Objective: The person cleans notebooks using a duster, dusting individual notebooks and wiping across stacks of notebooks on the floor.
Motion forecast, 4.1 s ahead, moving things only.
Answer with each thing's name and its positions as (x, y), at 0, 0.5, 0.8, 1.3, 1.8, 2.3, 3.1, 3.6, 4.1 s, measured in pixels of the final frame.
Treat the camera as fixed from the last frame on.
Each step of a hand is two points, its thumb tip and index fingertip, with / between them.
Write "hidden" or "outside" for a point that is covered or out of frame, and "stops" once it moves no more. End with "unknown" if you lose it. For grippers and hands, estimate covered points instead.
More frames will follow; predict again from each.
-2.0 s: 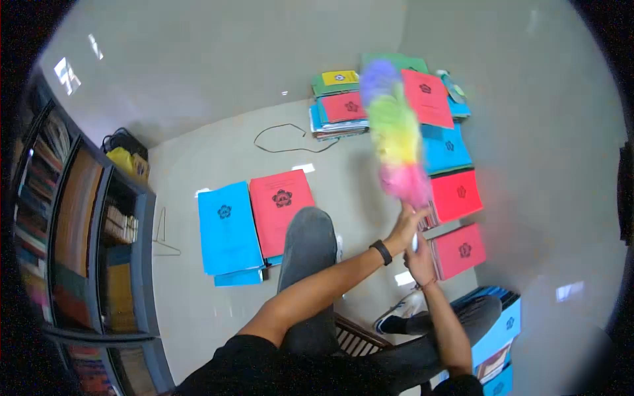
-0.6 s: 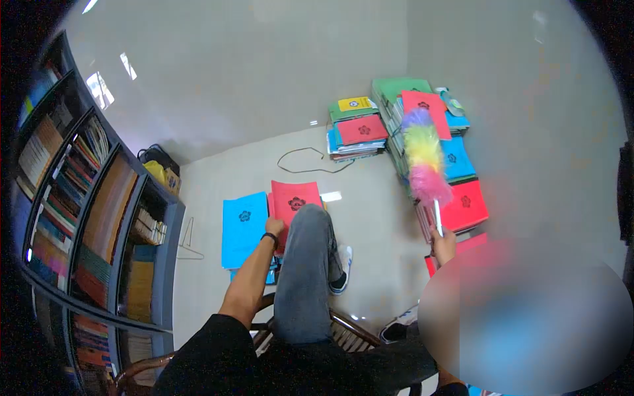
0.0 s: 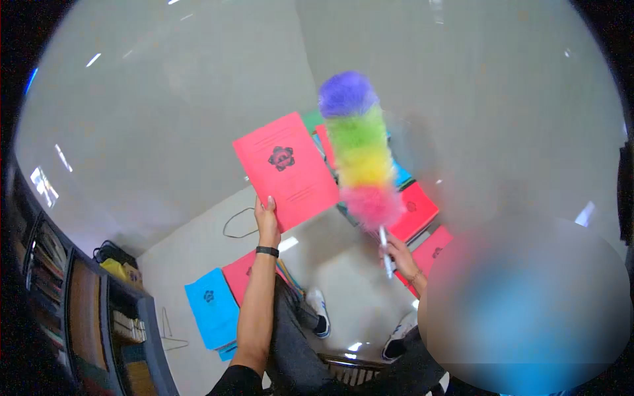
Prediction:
rainbow feather duster: (365, 166) (338, 202) (335, 195) (327, 209) (376, 189) (407, 170) (342, 197) (369, 200) (414, 170)
red notebook with black emblem: (287, 170) (293, 202) (336, 179) (318, 175) (330, 185) (363, 210) (287, 189) (308, 188) (368, 226)
left hand: (271, 195)/(266, 186) (293, 206)/(290, 196) (303, 211)/(299, 200) (296, 210)/(291, 199) (304, 209)/(299, 197) (322, 216)/(332, 212) (285, 206)/(279, 198) (290, 207)/(288, 198) (346, 231)/(344, 232)
right hand: (384, 244)/(381, 246) (382, 244)/(385, 245) (372, 246)/(375, 243) (370, 252)/(373, 249) (390, 235)/(389, 248) (391, 245)/(396, 230) (365, 253)/(363, 251) (387, 241)/(388, 250) (388, 246)/(390, 241)

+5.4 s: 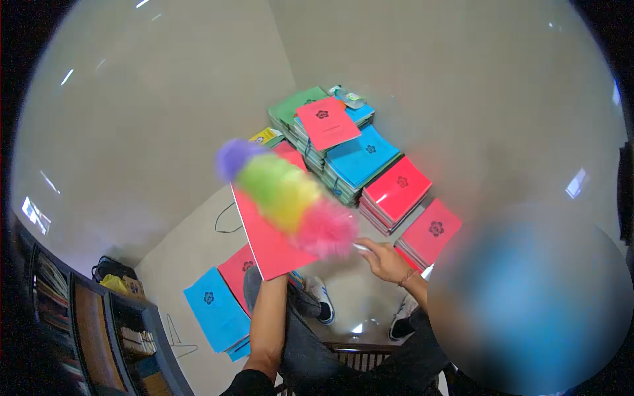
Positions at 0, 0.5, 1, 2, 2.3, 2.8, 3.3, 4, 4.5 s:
rainbow feather duster: (291, 202) (286, 211) (279, 228) (296, 220) (342, 204) (336, 185) (325, 168) (276, 194) (287, 190)
red notebook with black emblem: (275, 228) (265, 240) (263, 242) (246, 243) (276, 243) (342, 243) (349, 250) (438, 217) (436, 236)
left hand: (260, 204)/(275, 195) (257, 211)/(269, 202) (247, 212)/(256, 203) (224, 208)/(232, 197) (247, 203)/(253, 196) (321, 206)/(297, 214) (320, 214)/(335, 211) (296, 210)/(299, 206) (304, 214)/(307, 210)
right hand: (362, 253)/(356, 240) (347, 269)/(341, 256) (347, 274)/(341, 263) (361, 258)/(356, 247) (365, 251)/(371, 235) (353, 250)/(357, 241) (377, 235)/(363, 231) (445, 206)/(451, 211) (450, 230)/(452, 236)

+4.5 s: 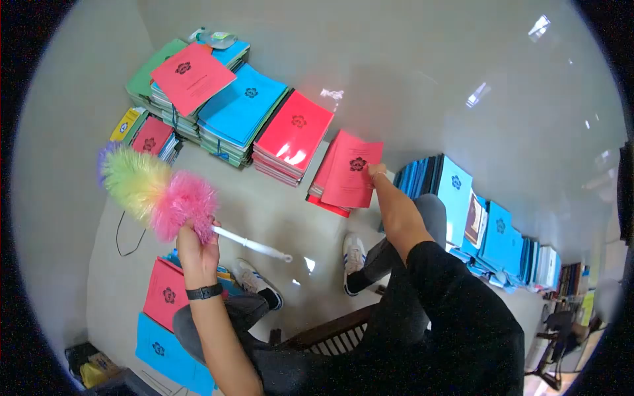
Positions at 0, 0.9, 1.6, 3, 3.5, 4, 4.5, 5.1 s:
rainbow feather duster: (158, 193) (171, 188) (180, 185) (265, 218) (248, 218) (242, 226) (245, 223) (213, 169)
red notebook with black emblem: (165, 293) (165, 293) (165, 293) (165, 293) (165, 293) (165, 293) (178, 303) (108, 247)
left hand: (193, 216)/(194, 209) (195, 214)/(197, 209) (203, 216)/(207, 210) (157, 312)/(154, 311) (207, 325)/(185, 331) (205, 326)/(180, 327) (184, 334)/(187, 336) (114, 306)/(110, 303)
right hand: (368, 161)/(372, 167) (323, 192)/(333, 165) (321, 189)/(336, 164) (301, 249)/(304, 248) (297, 246)/(306, 239) (294, 251)/(303, 243) (294, 247)/(303, 239) (294, 226)/(291, 222)

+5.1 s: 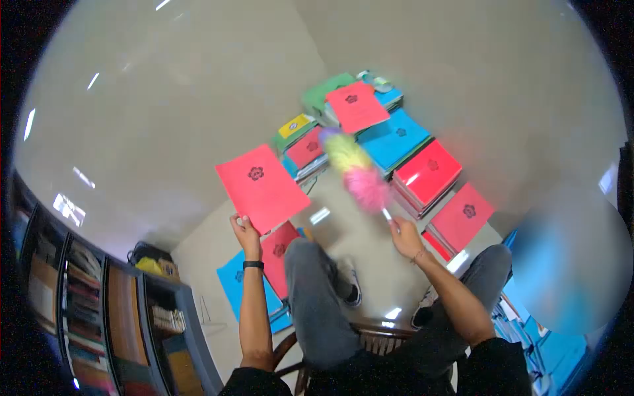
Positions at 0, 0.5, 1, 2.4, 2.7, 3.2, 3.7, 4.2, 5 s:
rainbow feather duster: (356, 168) (381, 148) (383, 150) (373, 145) (371, 138) (371, 145) (387, 176) (404, 125) (338, 175)
red notebook with black emblem: (262, 188) (329, 171) (326, 172) (358, 201) (312, 183) (294, 181) (321, 176) (388, 207) (308, 182)
left hand: (245, 216)/(243, 214) (298, 190)/(296, 185) (295, 192)/(294, 189) (330, 202)/(329, 190) (306, 195)/(296, 187) (290, 196)/(280, 190) (295, 195)/(293, 187) (337, 205)/(340, 213) (308, 203)/(328, 190)
right hand: (392, 223)/(393, 222) (403, 210)/(402, 209) (401, 211)/(401, 211) (413, 208)/(413, 211) (407, 216)/(406, 215) (398, 226)/(398, 223) (404, 222)/(407, 224) (405, 214)/(406, 198) (367, 250)/(358, 257)

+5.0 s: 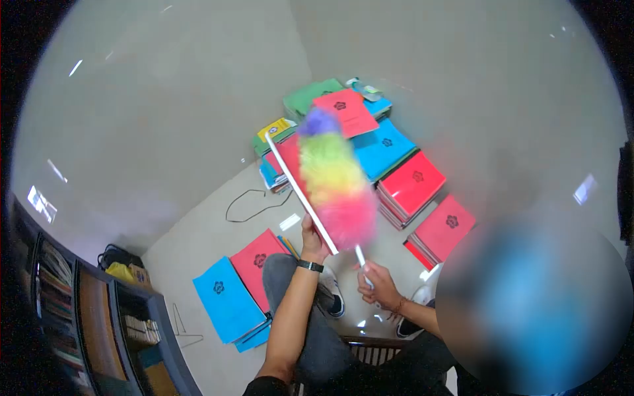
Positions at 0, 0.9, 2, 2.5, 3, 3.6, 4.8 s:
rainbow feather duster: (337, 184) (321, 185) (328, 179) (315, 169) (381, 124) (364, 147) (315, 220)
red notebook with black emblem: (299, 190) (291, 199) (293, 201) (292, 203) (306, 200) (378, 212) (452, 212)
left hand: (305, 213)/(325, 200) (293, 212)/(307, 204) (298, 211)/(308, 202) (298, 206)/(305, 198) (314, 210)/(314, 198) (352, 220)/(337, 207) (314, 216)/(316, 217)
right hand: (368, 263)/(357, 270) (383, 255)/(380, 256) (383, 255)/(381, 252) (386, 250)/(377, 253) (410, 226)/(400, 219) (395, 243)/(391, 233) (451, 219)/(459, 212)

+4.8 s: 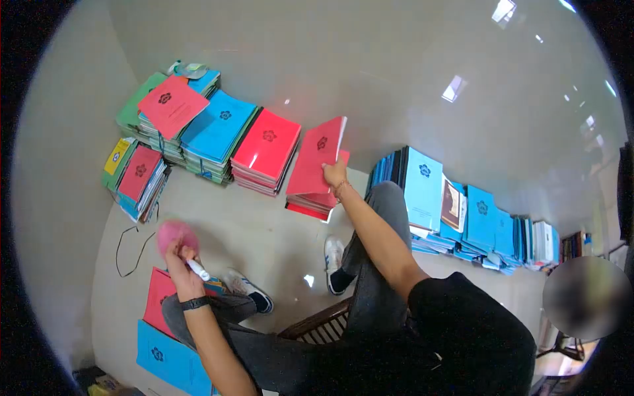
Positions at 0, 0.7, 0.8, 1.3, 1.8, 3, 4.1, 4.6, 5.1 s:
rainbow feather duster: (177, 241) (179, 208) (182, 205) (186, 205) (188, 204) (198, 204) (211, 217) (253, 219) (222, 238)
red notebook with black emblem: (319, 156) (322, 174) stops
left hand: (175, 237)/(178, 237) (176, 237)/(185, 228) (176, 236)/(186, 227) (178, 237)/(188, 228) (179, 237)/(189, 228) (185, 235)/(196, 228) (252, 233)/(247, 227) (211, 233)/(195, 223) (170, 324)/(168, 326)
right hand: (321, 165)/(327, 153) (331, 184)/(333, 181) (334, 184)/(335, 181) (332, 181)/(333, 179) (333, 181)/(335, 176) (329, 181)/(342, 180) (260, 254)/(256, 252) (277, 232)/(268, 227) (273, 232)/(267, 227)

